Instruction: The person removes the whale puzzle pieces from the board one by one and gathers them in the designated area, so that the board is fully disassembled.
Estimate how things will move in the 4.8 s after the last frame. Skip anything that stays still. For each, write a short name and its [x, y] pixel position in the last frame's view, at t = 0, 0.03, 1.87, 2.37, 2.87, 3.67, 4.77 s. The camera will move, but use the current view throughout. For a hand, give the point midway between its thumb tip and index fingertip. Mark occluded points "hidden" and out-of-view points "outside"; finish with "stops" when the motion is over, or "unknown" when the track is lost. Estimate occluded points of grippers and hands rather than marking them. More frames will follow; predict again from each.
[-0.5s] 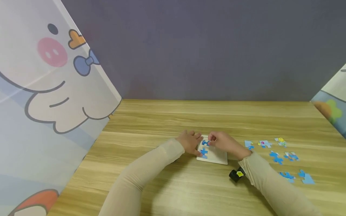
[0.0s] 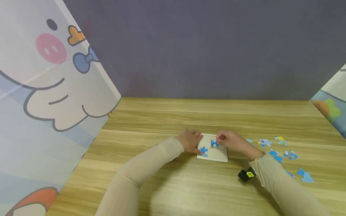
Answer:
blue whale puzzle piece: [215, 143] [216, 143] [255, 155] stops
left hand: [204, 147] [204, 147] [206, 154] [205, 155] unknown
right hand: [219, 144] [220, 144] [262, 155] unknown

